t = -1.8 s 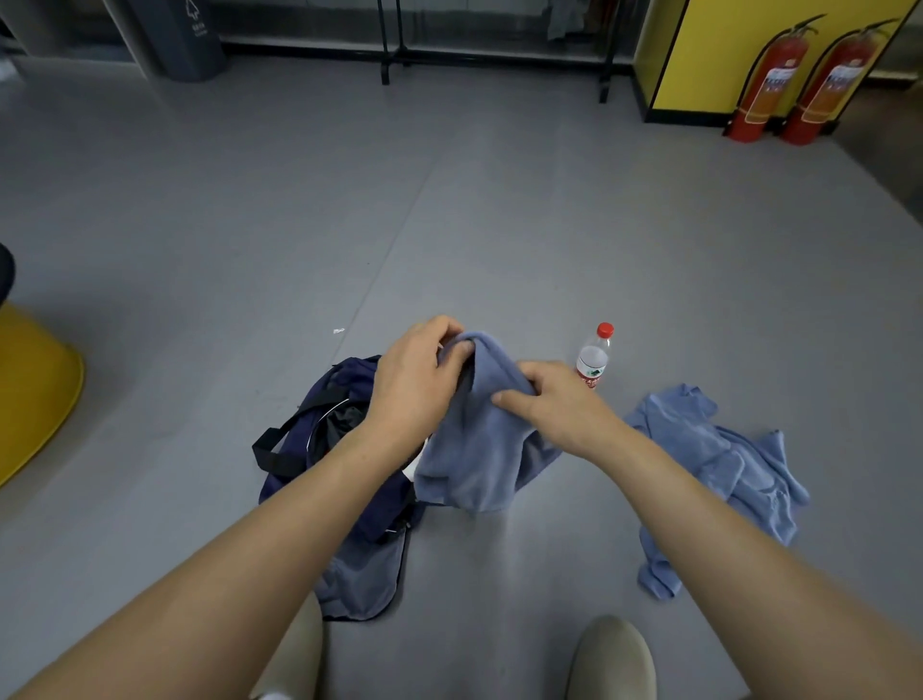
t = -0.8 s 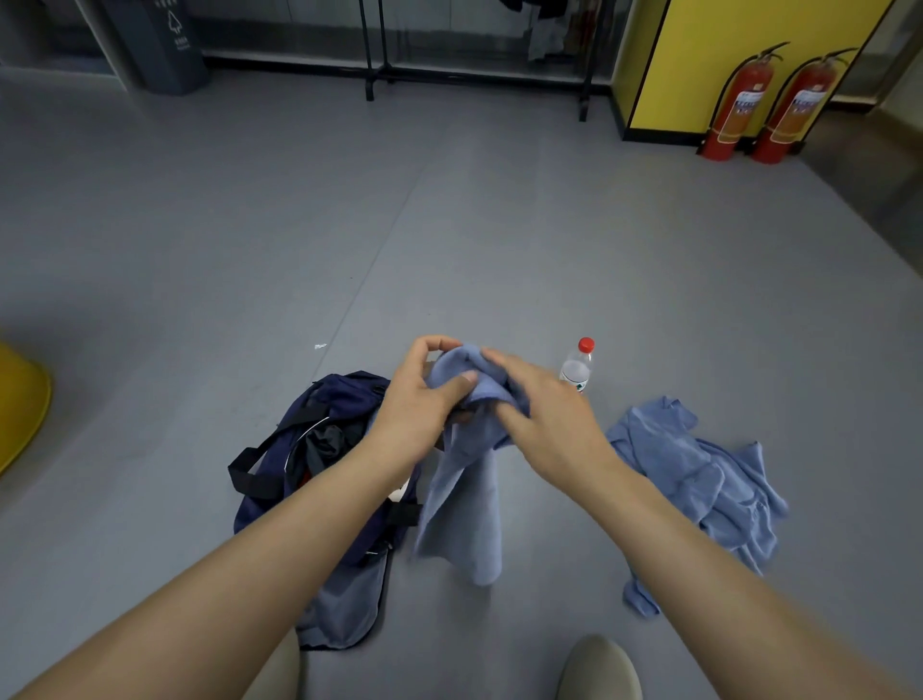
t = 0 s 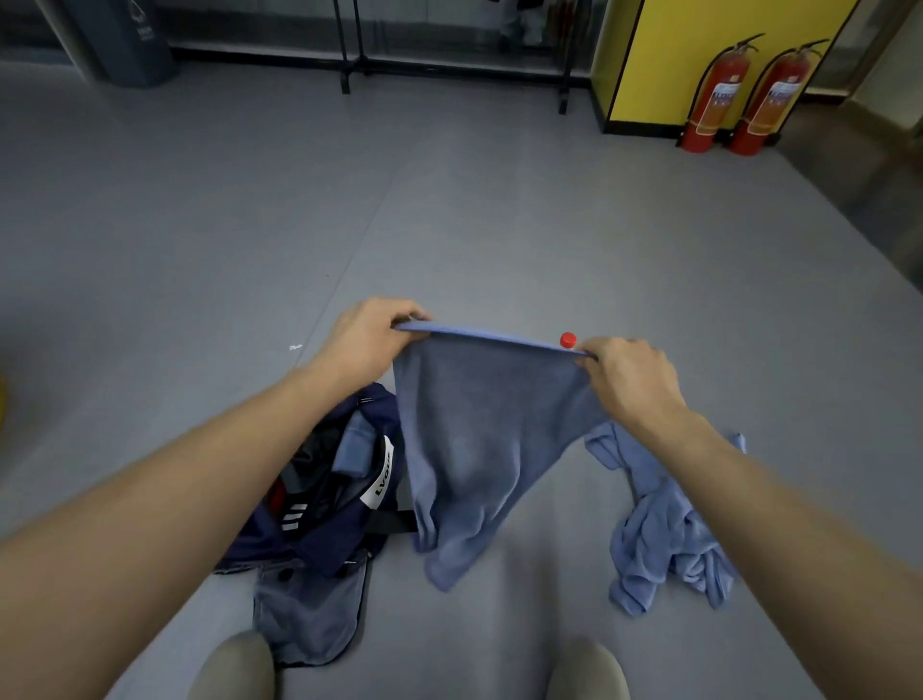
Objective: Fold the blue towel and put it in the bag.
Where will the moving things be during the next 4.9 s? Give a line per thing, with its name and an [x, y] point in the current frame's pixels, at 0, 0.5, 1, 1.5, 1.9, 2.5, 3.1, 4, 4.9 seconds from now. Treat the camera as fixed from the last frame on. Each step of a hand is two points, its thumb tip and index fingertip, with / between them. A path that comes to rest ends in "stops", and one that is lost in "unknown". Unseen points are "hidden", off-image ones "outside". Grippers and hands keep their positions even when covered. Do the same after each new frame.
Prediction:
blue fitness towel: [479, 426] [533, 308] [504, 459] [505, 493] [502, 491] [503, 496] [505, 487] [513, 526] [505, 548]
left hand: [424, 331]/[433, 333] [411, 215]/[413, 219] [429, 522]/[434, 526] [480, 509]/[476, 513] [460, 398]/[464, 392] [471, 411]/[474, 415] [465, 406]/[466, 396] [472, 496]/[467, 487] [470, 480]/[479, 464]
right hand: [587, 358]/[586, 364] [661, 247]/[648, 250] [564, 527]/[560, 527] [530, 527]/[533, 539] [523, 394]/[519, 390] [510, 417]/[511, 421] [524, 402]/[529, 399] [556, 500]/[559, 492] [515, 515]/[520, 490]

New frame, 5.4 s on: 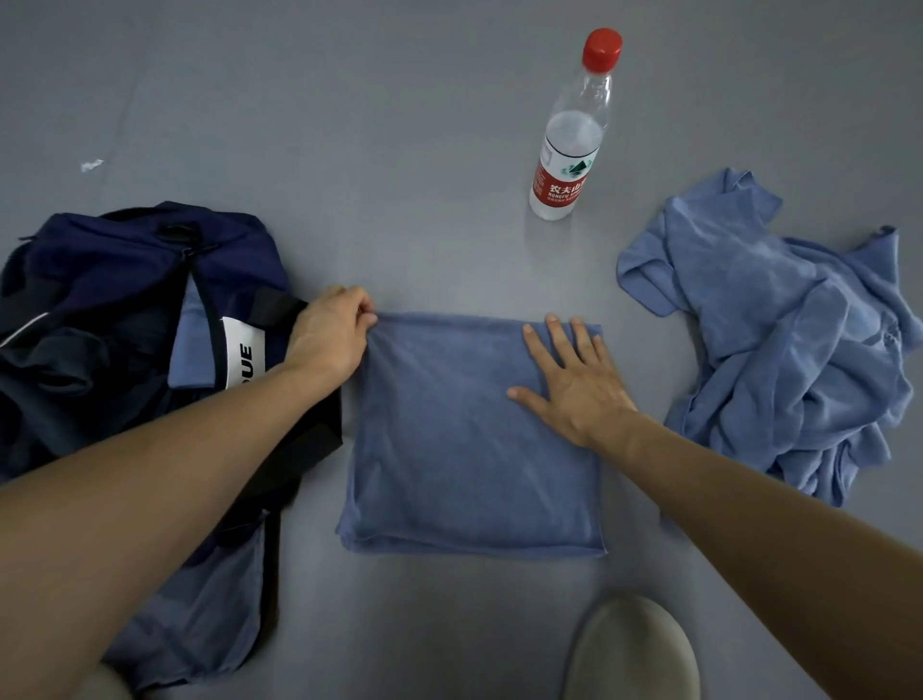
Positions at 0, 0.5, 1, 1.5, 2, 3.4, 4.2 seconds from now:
blue fitness towel: [476, 433] [478, 426] [479, 434] [474, 434] [463, 421] [464, 368] [463, 399]
left hand: [368, 313]/[364, 314] [387, 305]/[385, 305] [373, 463]/[369, 464] [459, 425]/[436, 370] [466, 444]/[459, 389] [449, 455]/[463, 400] [457, 428]/[445, 413]
right hand: [511, 386]/[530, 325] [576, 325]/[574, 315] [588, 486]/[584, 479] [529, 447]/[517, 412] [532, 523]/[497, 485] [505, 451]/[490, 411] [495, 456]/[489, 426]

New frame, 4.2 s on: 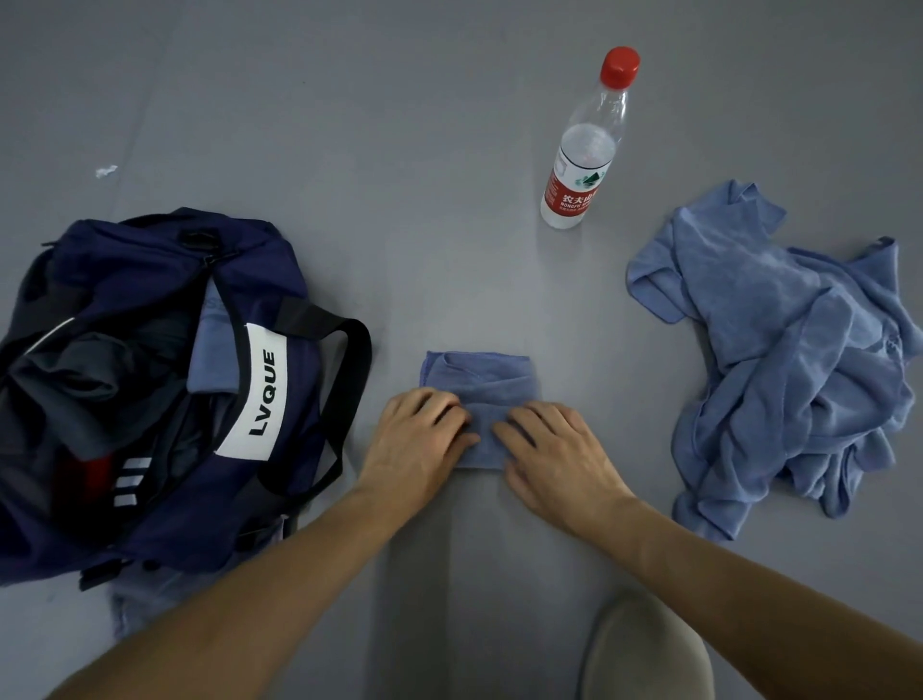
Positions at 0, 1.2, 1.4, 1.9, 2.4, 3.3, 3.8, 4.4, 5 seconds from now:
blue fitness towel: [480, 404] [394, 363] [218, 333] [214, 435] [241, 413] [206, 425] stops
blue fitness towel: [782, 390] [782, 390] [782, 390] [782, 390] [782, 390] [782, 390] [782, 390] outside hidden
left hand: [475, 434]/[462, 419] [398, 347]/[399, 353] [228, 302]/[231, 299] [229, 419]/[217, 405] [238, 409]/[212, 368] [278, 323]/[272, 288] [584, 398]/[561, 352] [547, 402]/[513, 359] [389, 448]/[356, 209]
right hand: [512, 461]/[505, 431] [406, 354]/[415, 302] [261, 321]/[262, 244] [263, 441]/[231, 363] [267, 438]/[247, 344] [341, 389]/[356, 301] [726, 402]/[776, 349] [811, 381]/[807, 370] outside

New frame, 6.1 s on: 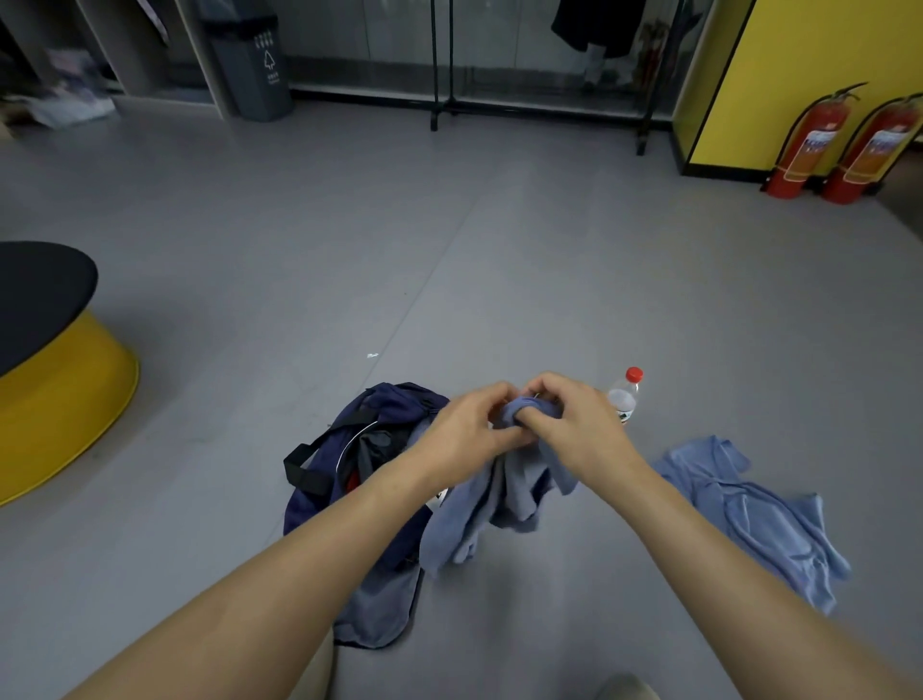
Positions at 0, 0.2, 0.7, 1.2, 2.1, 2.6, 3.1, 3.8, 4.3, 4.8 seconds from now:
blue fitness towel: [498, 476] [505, 481] [501, 497] [532, 462] [586, 342] [550, 480] [542, 508] [537, 508] [536, 513] [539, 498]
left hand: [533, 429]/[526, 421] [531, 394]/[525, 399] [563, 393]/[549, 391] [538, 356]/[535, 357] [515, 292]/[512, 291] [469, 600]/[471, 587] [539, 501]/[535, 504] [496, 413]/[503, 394] [495, 423]/[496, 404] [492, 392]/[488, 398]
right hand: [520, 410]/[523, 406] [517, 389]/[535, 384] [545, 404]/[553, 408] [572, 426]/[603, 435] [700, 340]/[692, 350] [596, 588]/[589, 588] [568, 531]/[563, 536] [557, 415]/[559, 403] [537, 432]/[542, 432] [573, 391]/[580, 388]

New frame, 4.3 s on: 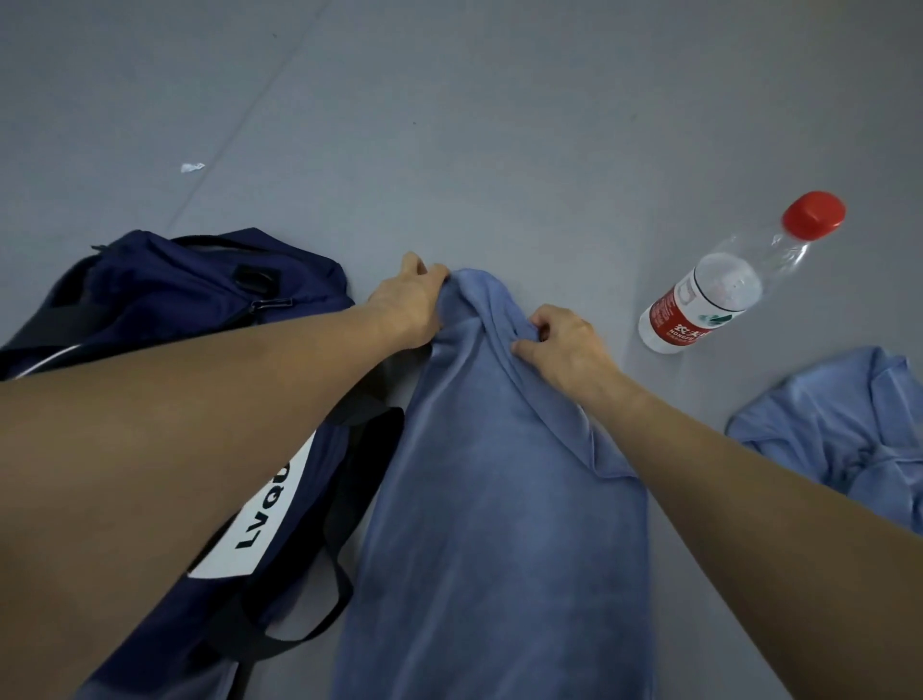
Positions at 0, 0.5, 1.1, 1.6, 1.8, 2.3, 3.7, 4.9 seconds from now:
blue fitness towel: [505, 498] [510, 506] outside outside [496, 664] [501, 599] [534, 520] [499, 544]
left hand: [435, 319]/[440, 278] [417, 258]/[408, 271] outside [432, 633]/[443, 574] [471, 567]/[465, 486] [419, 444]/[428, 421] [424, 559]/[411, 528] [496, 662]/[493, 597]
right hand: [519, 342]/[530, 341] [623, 263]/[640, 254] outside [538, 680]/[544, 604] [541, 611]/[562, 521] [629, 522]/[617, 481] [651, 605]/[653, 579] [514, 699]/[512, 692]

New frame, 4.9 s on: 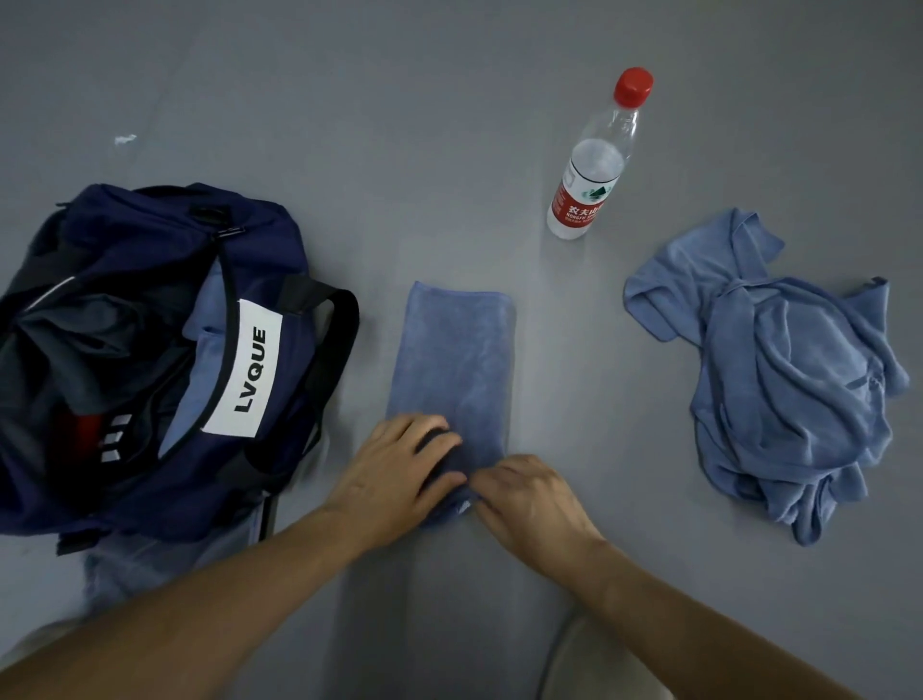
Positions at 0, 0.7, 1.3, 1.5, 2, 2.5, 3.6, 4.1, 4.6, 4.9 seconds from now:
blue fitness towel: [451, 397] [457, 371] [455, 369] [452, 394] [453, 382] [456, 387] [94, 262] [166, 356] [160, 378] [131, 395]
left hand: [460, 473]/[454, 437] [432, 401]/[445, 381] [441, 433]/[439, 411] [440, 424]/[419, 432] [450, 443]/[449, 399] [443, 396]/[444, 386] [158, 257]/[59, 165] [200, 374]/[208, 322] [200, 382]/[186, 320] [352, 341]/[357, 287]
right hand: [477, 496]/[476, 495] [483, 483]/[483, 415] [496, 440]/[491, 418] [492, 428]/[496, 416] [476, 449]/[492, 390] [469, 411]/[492, 399] [202, 299]/[236, 224] [271, 408]/[269, 316] [240, 421]/[239, 333] [442, 412]/[469, 336]

